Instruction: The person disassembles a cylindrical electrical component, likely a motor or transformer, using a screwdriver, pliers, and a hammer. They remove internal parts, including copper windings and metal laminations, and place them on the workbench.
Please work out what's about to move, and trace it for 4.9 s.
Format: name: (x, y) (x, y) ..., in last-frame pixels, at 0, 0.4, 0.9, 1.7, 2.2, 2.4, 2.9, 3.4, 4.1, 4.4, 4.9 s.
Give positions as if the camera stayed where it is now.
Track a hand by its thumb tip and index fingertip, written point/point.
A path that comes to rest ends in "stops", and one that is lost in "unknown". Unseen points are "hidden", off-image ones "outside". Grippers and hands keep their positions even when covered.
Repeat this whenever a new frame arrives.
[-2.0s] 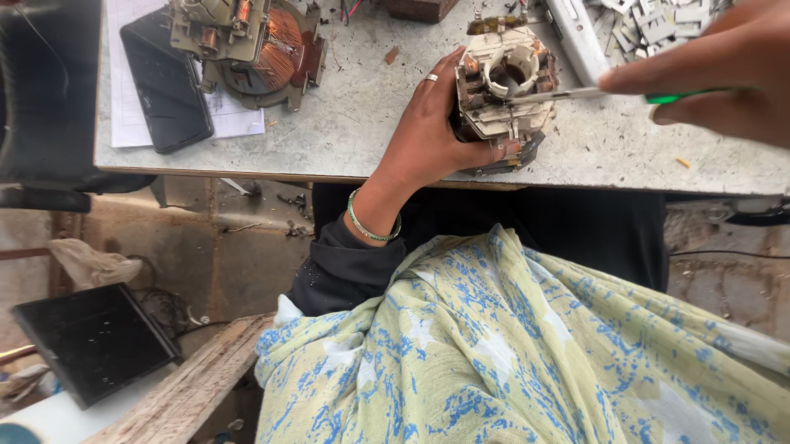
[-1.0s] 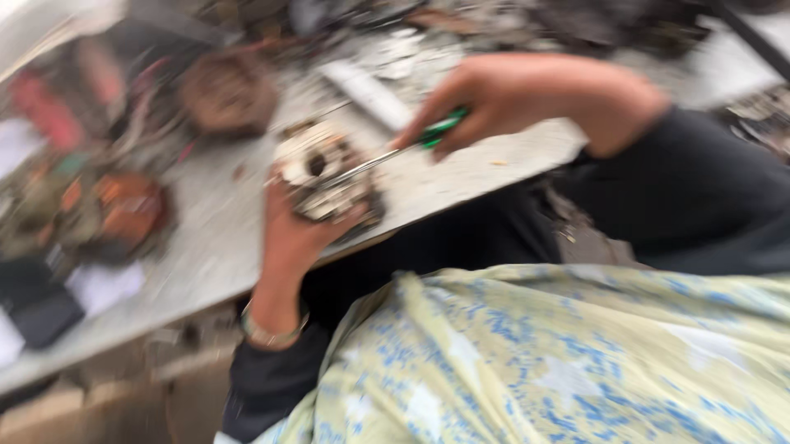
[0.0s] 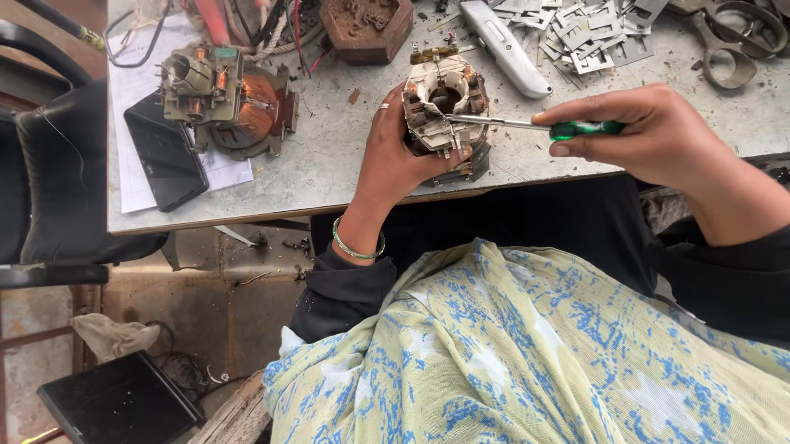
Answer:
green-handled screwdriver: (543, 126) (561, 190) (562, 190) (597, 164) (588, 67) (599, 73) stops
large rusty scissors: (704, 22) (704, 22) (704, 22) (704, 22) (704, 22) (704, 22) outside (707, 5) (735, 28) (731, 25) (753, 18)
right hand: (564, 150)/(546, 124) (543, 213)/(540, 175) (574, 219)/(557, 173) (593, 191)/(597, 148) (630, 70)/(637, 45) (715, 40)/(722, 15) (705, 59)/(713, 25) (702, 60)/(722, 43) (703, 66)/(707, 66) (672, 81)/(738, 46) (677, 61)/(722, 23)

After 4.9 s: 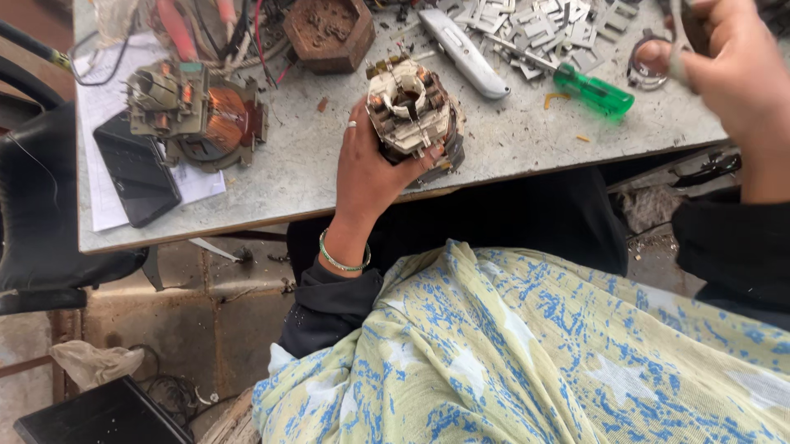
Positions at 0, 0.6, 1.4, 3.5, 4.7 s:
white plastic yoke with copper coils: (412, 118) (418, 129) (418, 129) (418, 129) (428, 127)
large rusty scissors: (681, 19) (693, 39) (667, 46) (598, 153) (535, 160)
left hand: (442, 156)/(380, 89) (587, 179)/(560, 90) (577, 15)/(579, 6) unknown
right hand: (634, 63)/(675, 26) (665, 88)/(731, 45) (633, 110)/(708, 57) (628, 205)/(677, 150) (577, 207)/(621, 154)

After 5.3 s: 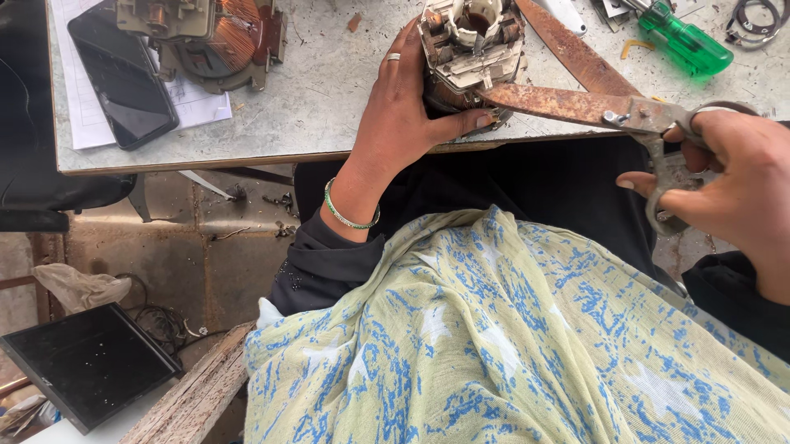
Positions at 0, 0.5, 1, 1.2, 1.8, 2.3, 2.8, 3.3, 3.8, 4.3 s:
large rusty scissors: (630, 115) (638, 110) (644, 114) (648, 109) (639, 103) (621, 126) (642, 76) (695, 43) (757, 5) (623, 121)
left hand: (490, 126)/(431, 17) (490, 126)/(429, 21) (490, 132)/(427, 22) (493, 133)/(429, 23) (494, 134)/(432, 23) (497, 129)/(431, 27) (499, 128)/(435, 22) (494, 135)/(419, 3) (479, 124)/(431, 27) (472, 128)/(423, 25)
right hand: (632, 189)/(688, 157) (628, 191)/(703, 151) (632, 189)/(705, 148) (633, 187)/(708, 148) (629, 173)/(707, 127) (608, 188)/(674, 171) (639, 162)/(660, 149) (667, 149)/(714, 128) (655, 162)/(722, 134) (618, 175)/(698, 138)

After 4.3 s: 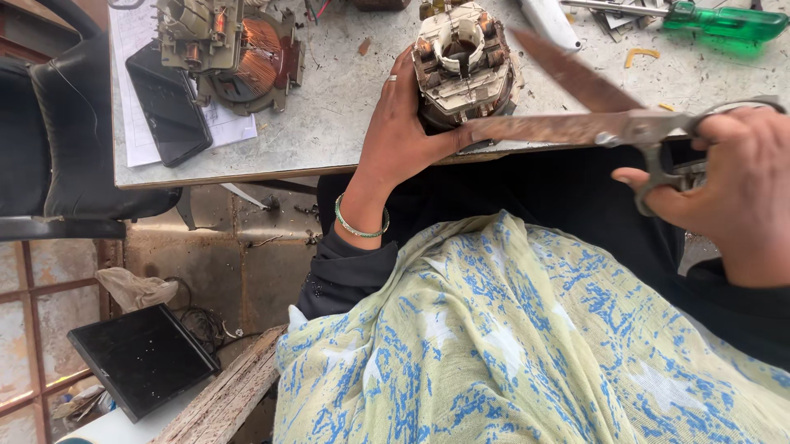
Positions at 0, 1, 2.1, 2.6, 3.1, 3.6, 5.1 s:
white plastic yoke with copper coils: (464, 69) (460, 75) (467, 75) (463, 84) (470, 86) (467, 83) (438, 77)
green-handled screwdriver: (670, 15) (670, 15) (669, 16) (699, 113) (596, 165) (599, 149) (625, 115)
large rusty scissors: (630, 127) (615, 106) outside stops
left hand: (476, 140)/(425, 45) (480, 138)/(428, 45) (487, 138)/(429, 44) (478, 138)/(421, 28) (491, 135)/(439, 51) (491, 130)/(437, 47) (467, 110)/(428, 53)
right hand: (628, 181)/(709, 141) (644, 137)/(681, 115) (704, 38)/(718, 15) (692, 131)/(704, 99) (612, 204)/(590, 148) (628, 193)/(597, 150) (607, 137)/(620, 82)

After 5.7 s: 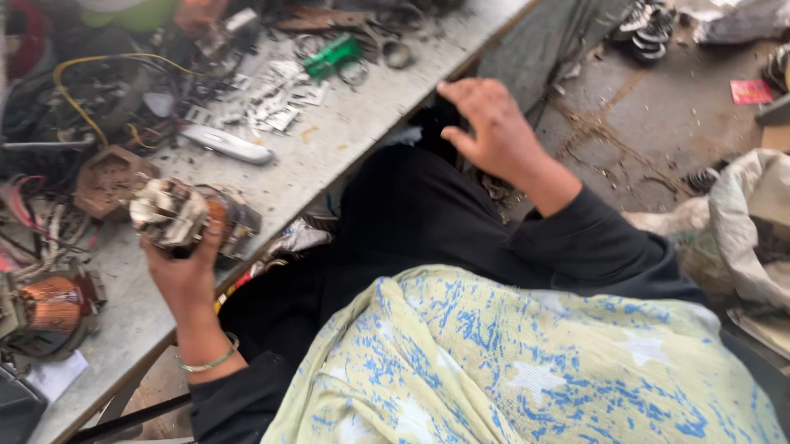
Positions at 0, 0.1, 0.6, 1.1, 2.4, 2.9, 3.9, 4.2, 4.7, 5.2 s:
white plastic yoke with copper coils: (191, 218) (195, 223) (208, 247) (170, 229) (244, 220) (238, 232) (234, 228) (235, 235) (230, 236) (224, 241)
dark claw hammer: hidden hidden hidden hidden hidden (391, 159) (317, 208) (308, 195) (308, 203) (482, 192)
left hand: (218, 224)/(168, 208) (220, 228)/(167, 211) (238, 251)/(181, 236) (197, 240)/(125, 219) (249, 249)/(216, 211) (243, 242)/(158, 205) (201, 247)/(158, 201) (193, 252)/(148, 204) (185, 250)/(167, 204) (260, 255)/(177, 242)
right hand: (444, 133)/(441, 83) (468, 132)/(465, 83) (660, 213)/(660, 195) (685, 256)/(687, 237) (483, 102)/(478, 81) (437, 192)/(420, 181) (391, 241)/(367, 216) (388, 238)/(343, 192) (369, 243)/(332, 202) (405, 209)/(382, 160)

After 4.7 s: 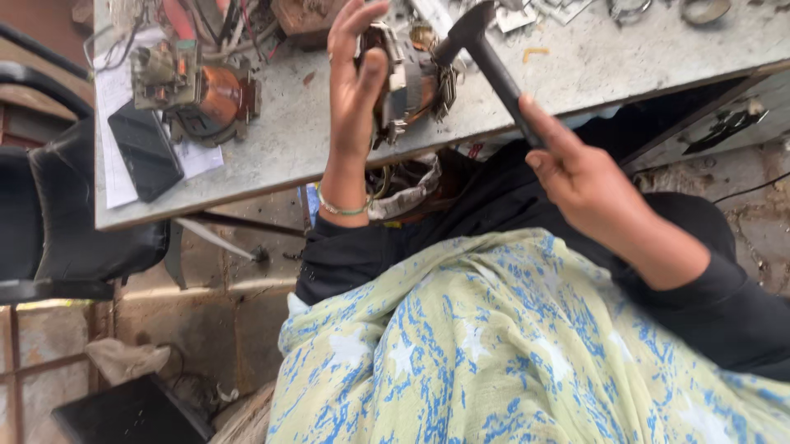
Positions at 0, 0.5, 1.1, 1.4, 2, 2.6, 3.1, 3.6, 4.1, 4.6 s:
white plastic yoke with copper coils: (410, 79) (414, 74) (402, 77) (401, 81) (401, 65) (396, 60) (402, 61) (402, 62) (401, 57) (393, 67)
dark claw hammer: (504, 84) (737, 155) (701, 41) (507, 69) (554, 107) (557, 102) (591, 68) (678, 41) (551, 56) (529, 99)
left hand: (374, 65)/(375, 16) (430, 110)/(382, 48) (405, 114)/(394, 96) (403, 116)/(395, 102) (385, 32)/(383, 49) (424, 96)/(407, 69) (423, 85)/(414, 89) (422, 87)/(415, 83) (428, 88)/(411, 70) (418, 94)/(403, 65)
right hand: (533, 159)/(528, 96) (618, 135)/(631, 69) (575, 127)/(597, 46) (532, 144)/(527, 82) (570, 165)/(583, 105) (564, 169)/(580, 112) (569, 138)/(583, 82) (594, 114)/(644, 40) (572, 144)/(578, 77) (556, 159)/(574, 92)

